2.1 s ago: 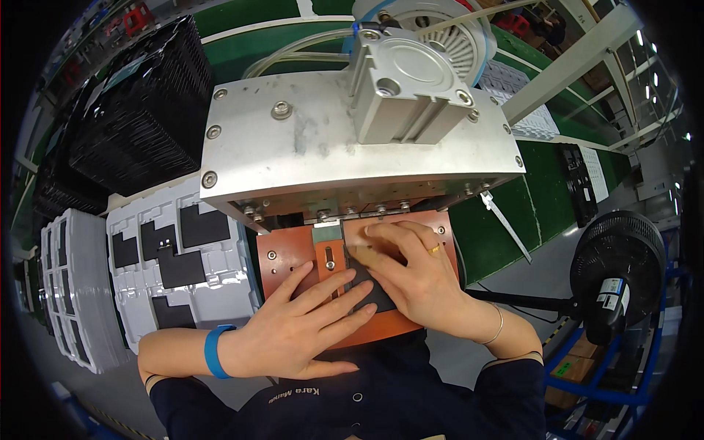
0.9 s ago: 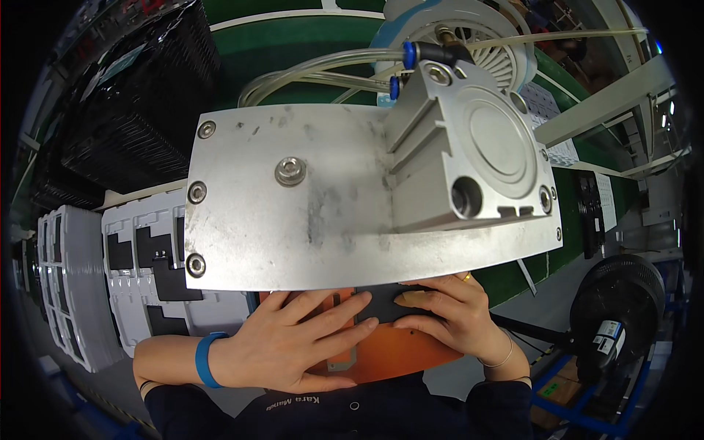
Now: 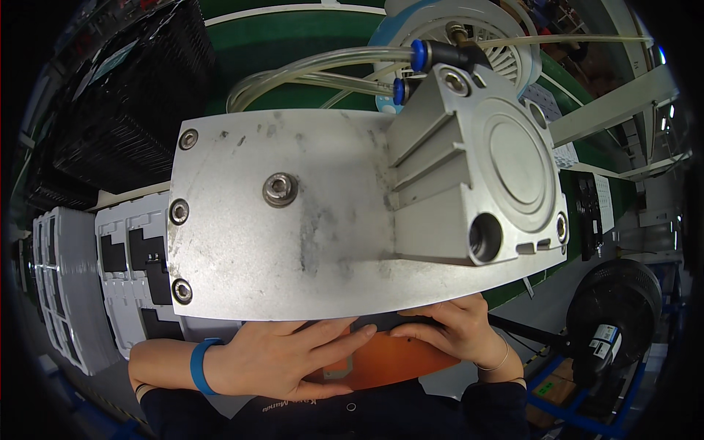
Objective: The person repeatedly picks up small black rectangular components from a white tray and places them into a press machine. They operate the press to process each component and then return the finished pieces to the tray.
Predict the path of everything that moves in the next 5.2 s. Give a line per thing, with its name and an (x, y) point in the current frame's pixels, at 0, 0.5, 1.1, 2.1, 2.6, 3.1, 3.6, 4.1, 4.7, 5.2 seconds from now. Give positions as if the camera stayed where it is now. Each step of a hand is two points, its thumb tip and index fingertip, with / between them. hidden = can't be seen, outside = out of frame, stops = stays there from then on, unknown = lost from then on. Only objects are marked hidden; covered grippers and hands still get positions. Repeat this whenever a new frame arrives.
black L-shaped battery cell: (383, 321) (385, 325) (385, 329) (434, 323) (391, 355) (128, 311) (132, 314) (134, 326) (127, 328) (127, 328)
black L-shaped battery cell: (158, 284) (158, 284) (158, 284) (158, 284) (158, 284) (158, 284) (168, 270) (226, 372) (379, 350) (385, 339)
left hand: (347, 393)/(362, 337) (345, 392)/(362, 340) (344, 393)/(363, 340) (368, 358)/(356, 340) (366, 349)/(360, 349) (114, 320)/(120, 319) (128, 318)/(108, 309) (152, 335)/(138, 312) (341, 393)/(360, 355) (352, 405)/(380, 355)
right hand: (395, 334)/(403, 311) (394, 334)/(402, 311) (395, 343)/(403, 310) (442, 327)/(466, 306) (430, 294)/(432, 272) (410, 302)/(408, 291) (199, 289)/(197, 249) (284, 361)/(269, 339) (404, 340)/(408, 311) (394, 352)/(396, 323)

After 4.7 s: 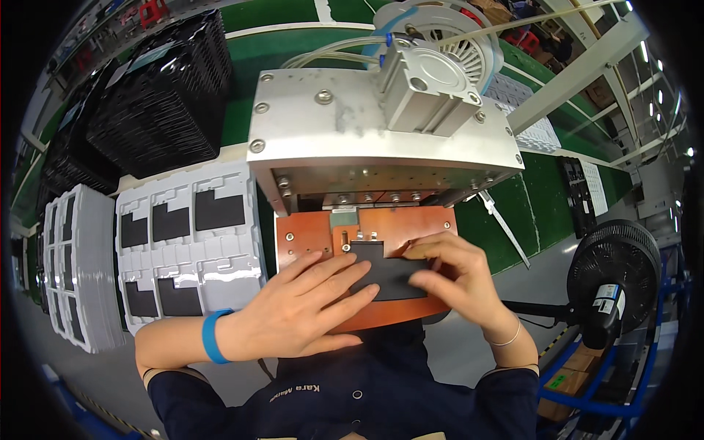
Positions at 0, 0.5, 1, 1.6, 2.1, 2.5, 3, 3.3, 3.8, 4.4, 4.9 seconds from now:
black L-shaped battery cell: (387, 274) (391, 271) (385, 271) (384, 273) (386, 269) (386, 246) (383, 247) (389, 254) (395, 269) (391, 268) (397, 246)
left hand: (353, 341)/(370, 294) (365, 356)/(389, 297) unknown
right hand: (409, 281)/(410, 252) (401, 299)/(400, 265) (394, 270)/(381, 246) (391, 266)/(378, 241) (400, 262)/(393, 238) (398, 279)/(402, 252) (398, 277)/(402, 250) (399, 280)/(405, 255) (398, 282)/(405, 257) (398, 283)/(405, 256) (403, 271)/(407, 241)

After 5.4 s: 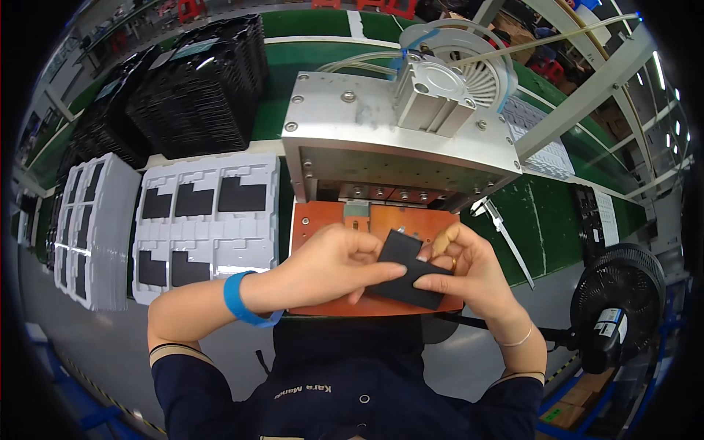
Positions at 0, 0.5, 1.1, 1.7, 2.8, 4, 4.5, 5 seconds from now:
black L-shaped battery cell: (152, 269) (152, 269) (152, 269) (139, 265) (58, 262) hidden hidden hidden
black L-shaped battery cell: (405, 273) (219, 272) (239, 273) (242, 270) (78, 267) hidden hidden hidden
white plastic six-pocket tray: (205, 231) (205, 231) (209, 231) (201, 226) (84, 217) (79, 224) stops
black L-shaped battery cell: hidden hidden hidden hidden (238, 199) (244, 193) (416, 272) (388, 273)
black L-shaped battery cell: hidden hidden hidden hidden (151, 212) (171, 200) (201, 228) (191, 227)
left hand: (394, 272)/(380, 277) (208, 269)/(200, 277) (145, 254)/(139, 258) (133, 203)/(142, 214) (58, 269)/(59, 276) (180, 176)/(173, 180) (213, 196)/(201, 205) (362, 349)/(384, 291)
right hand: (419, 283)/(432, 254) (424, 262)/(432, 257) (417, 272)/(428, 265) (421, 267)/(430, 265) (420, 266)/(429, 263) (252, 207)/(258, 183) (425, 276)/(426, 257) (397, 264)/(388, 244)

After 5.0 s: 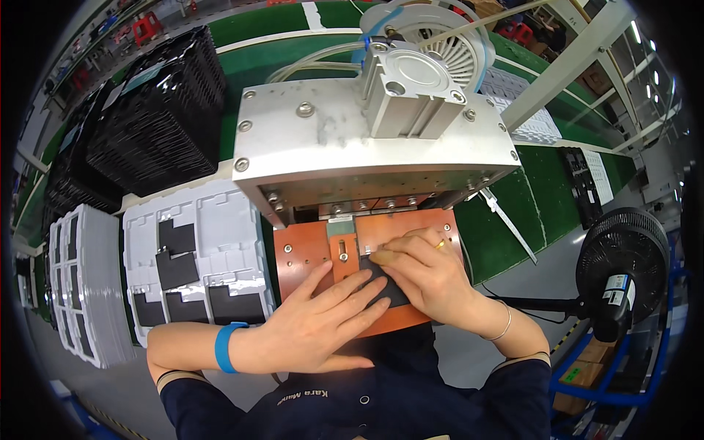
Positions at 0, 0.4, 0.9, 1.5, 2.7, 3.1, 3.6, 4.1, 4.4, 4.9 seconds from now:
black L-shaped battery cell: (385, 283) (382, 286) (389, 286) (383, 252) (394, 286) (395, 284) (392, 277) (399, 257) (423, 258) (399, 263)
left hand: (371, 364)/(384, 303) (368, 366)/(379, 311) (365, 370)/(375, 308) (365, 347)/(372, 283) (362, 348)/(374, 290) (363, 350)/(375, 289) (363, 348)/(372, 292) (365, 320)/(374, 268) (394, 271)/(375, 267) (390, 247)/(374, 279)
right hand: (393, 272)/(381, 253) (391, 274)/(378, 252) (403, 308)/(402, 277) (395, 280)/(396, 251) (398, 289)/(400, 259) (398, 287)/(402, 258) (397, 287)/(402, 257) (408, 279)/(407, 250) (431, 269)/(442, 241) (451, 252)/(452, 234)

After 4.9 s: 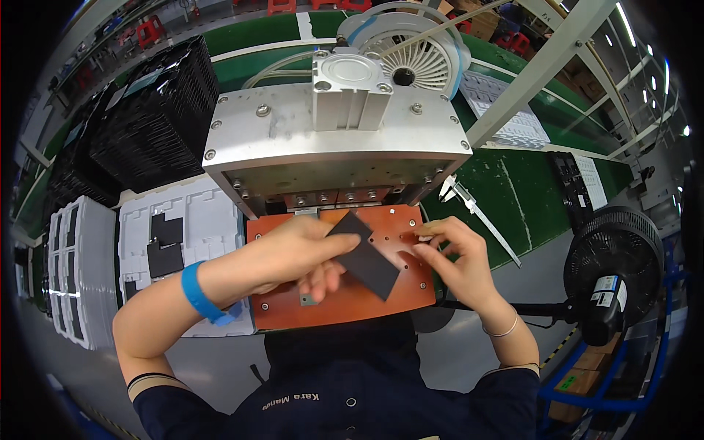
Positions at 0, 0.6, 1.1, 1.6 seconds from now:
black L-shaped battery cell: (364, 256) (133, 238) (141, 234) (142, 231)
left hand: (353, 238)/(339, 270) (125, 244)/(130, 264) (132, 239)/(123, 247) (139, 238)/(153, 226)
right hand: (418, 247)/(419, 229) (373, 245)/(368, 225) (183, 271)/(180, 239) (183, 254)/(180, 236)

